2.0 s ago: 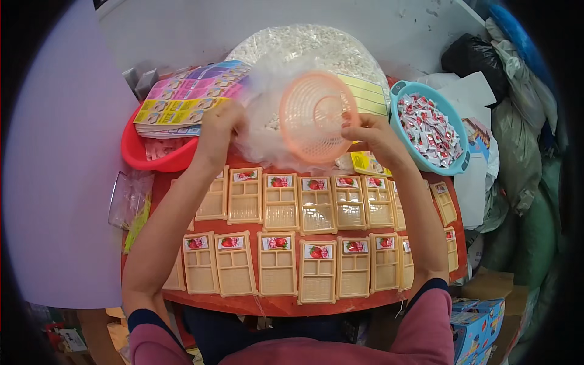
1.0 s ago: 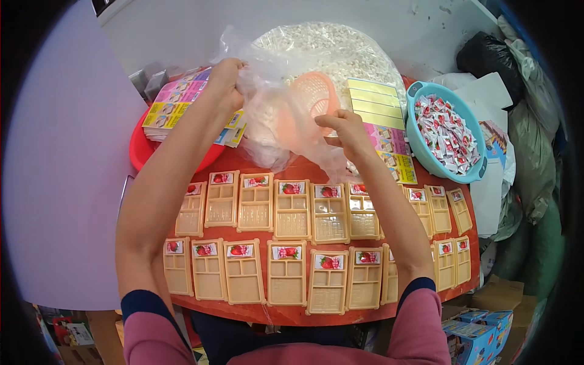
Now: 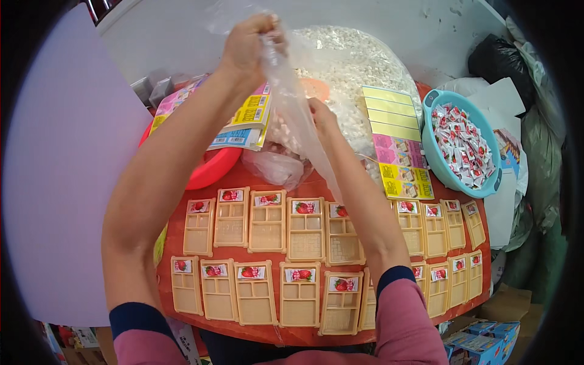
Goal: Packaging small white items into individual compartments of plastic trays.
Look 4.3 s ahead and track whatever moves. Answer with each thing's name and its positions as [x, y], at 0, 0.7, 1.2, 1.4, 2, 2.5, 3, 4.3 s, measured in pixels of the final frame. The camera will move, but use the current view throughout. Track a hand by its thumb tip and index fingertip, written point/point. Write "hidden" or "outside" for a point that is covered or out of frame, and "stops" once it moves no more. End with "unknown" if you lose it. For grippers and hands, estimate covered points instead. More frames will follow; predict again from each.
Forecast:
pink plastic basket: [312, 91] [334, 97] [400, 131] [369, 229] [276, 344] [259, 343] [238, 353] hidden
left hand: [273, 24]/[270, 27] [240, 57]/[246, 59] [263, 179]/[242, 134] [285, 288]/[303, 245] [243, 352]/[255, 320] [222, 353]/[235, 323] [213, 362]/[218, 335] unknown
right hand: [305, 97]/[302, 103] [352, 104]/[349, 108] [438, 155]/[421, 149] [420, 254]/[398, 243] [286, 356]/[288, 320] outside/[242, 348] [241, 364]/[215, 357] [183, 297]/[178, 290]

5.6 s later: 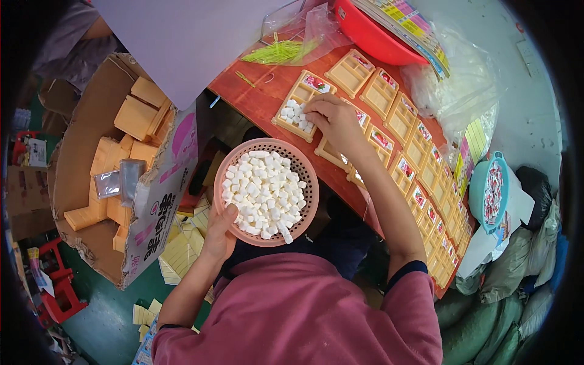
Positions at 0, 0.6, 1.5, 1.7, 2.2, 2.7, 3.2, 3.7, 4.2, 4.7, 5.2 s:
pink plastic basket: [266, 192] [270, 195] [276, 202] [279, 203] [278, 201] [290, 197] [284, 194] [276, 194] [276, 196] [281, 197] [304, 206]
right hand: [310, 114]/[308, 107] [295, 112]/[291, 104] [327, 114]/[321, 105] [326, 116]/[322, 109] [323, 146]/[318, 137] [297, 207]/[293, 197] [318, 121]/[315, 110] [315, 117]/[312, 106] [321, 128]/[321, 121] [314, 151]/[312, 137] [294, 216]/[290, 187]

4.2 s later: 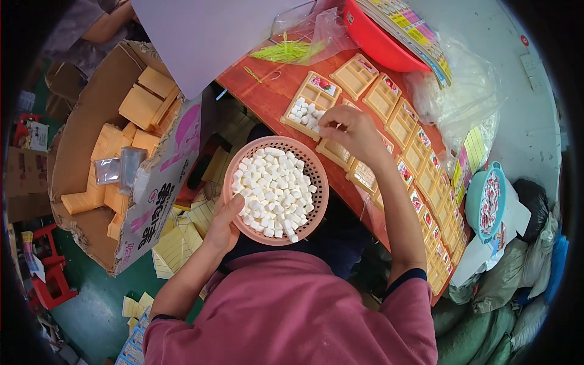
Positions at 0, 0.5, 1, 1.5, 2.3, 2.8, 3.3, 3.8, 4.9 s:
pink plastic basket: [276, 190] [281, 191] [304, 201] [298, 199] [302, 199] [297, 201] [289, 199] [289, 203] [298, 207]
handful of white marshmallows: hidden hidden hidden hidden [316, 197] [353, 143] [337, 132] [340, 137] [340, 137]
left hand: [237, 194]/[243, 174] [240, 192]/[249, 176] [264, 192]/[275, 177] [258, 193]/[271, 178] [264, 194]/[275, 178] [257, 199]/[267, 183] [247, 199]/[256, 182] [248, 203]/[259, 186] [258, 204]/[268, 189]
right hand: [324, 126]/[325, 119] [316, 147]/[316, 133] [293, 210]/[291, 181] [305, 233]/[307, 178] [306, 205]/[301, 181] [330, 147]/[334, 140] [327, 134]/[336, 122] [355, 122]/[354, 119] [344, 142]/[344, 134]

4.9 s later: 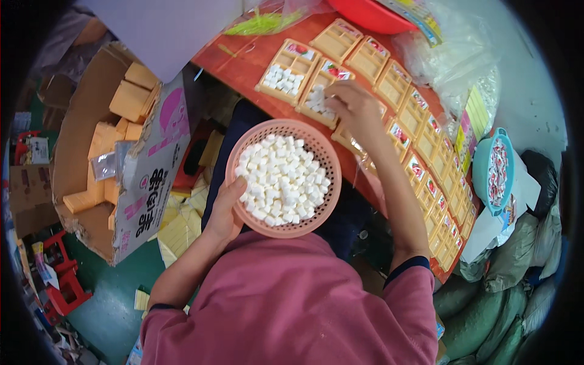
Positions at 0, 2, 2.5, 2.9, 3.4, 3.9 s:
pink plastic basket: [284, 178] [297, 190] stops
left hand: [239, 177]/[252, 162] [252, 184]/[264, 171] stops
right hand: [326, 106]/[325, 98] [346, 127]/[356, 111] [368, 115]/[361, 113] [378, 136]/[377, 131] [368, 144]/[373, 138] [359, 132]/[355, 122]

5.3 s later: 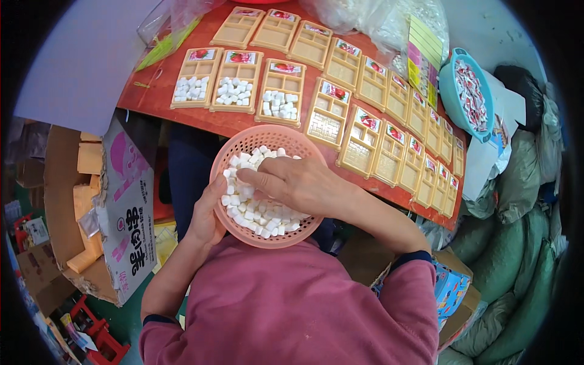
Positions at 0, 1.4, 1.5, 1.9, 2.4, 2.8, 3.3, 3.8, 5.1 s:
pink plastic basket: [270, 186] [266, 190] [267, 191] [267, 195] [278, 195] [280, 196] [279, 196] [278, 195] [311, 198]
left hand: [217, 173]/[241, 163] [216, 189]/[234, 175] [217, 189]/[233, 175] [217, 192]/[233, 176] [235, 191]/[251, 172] [236, 193]/[252, 172] unknown
right hand: [264, 197]/[251, 175] [332, 105]/[325, 103] [345, 98]/[332, 95] [334, 127]/[334, 121] [290, 186]/[284, 170] [291, 188]/[289, 179] [323, 136]/[319, 135] [340, 121]/[337, 114] [292, 226]/[286, 198]

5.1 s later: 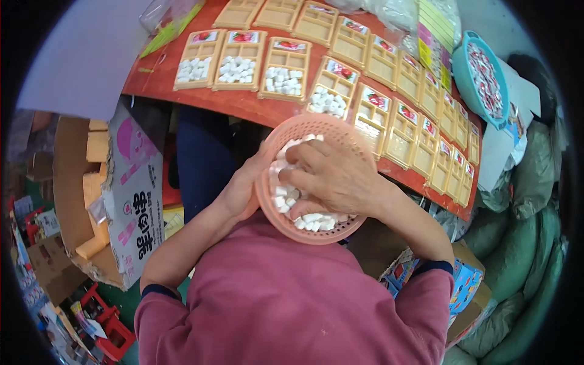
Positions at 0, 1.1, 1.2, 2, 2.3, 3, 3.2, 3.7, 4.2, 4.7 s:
pink plastic basket: [316, 179] [315, 190] [315, 189] [306, 191] [307, 191] [326, 187] [327, 189] [324, 187] [318, 190] [318, 192]
handful of white marshmallows: hidden [334, 174] [345, 165] [371, 125] stops
left hand: [265, 145]/[294, 141] [269, 164]/[290, 157] [269, 164]/[289, 157] [257, 170]/[276, 164] [259, 170]/[278, 164] [287, 161]/[302, 152] [293, 166]/[303, 153] [283, 163]/[300, 155] [275, 167]/[293, 159] [275, 169]/[292, 162]
right hand: [295, 208]/[288, 178] [322, 181]/[315, 167] [329, 175]/[323, 161] [360, 136]/[359, 122] [378, 127]/[377, 116] [329, 193]/[322, 175] [335, 198]/[319, 181] [373, 144]/[366, 123] [378, 134]/[376, 118] [375, 141]/[376, 135]

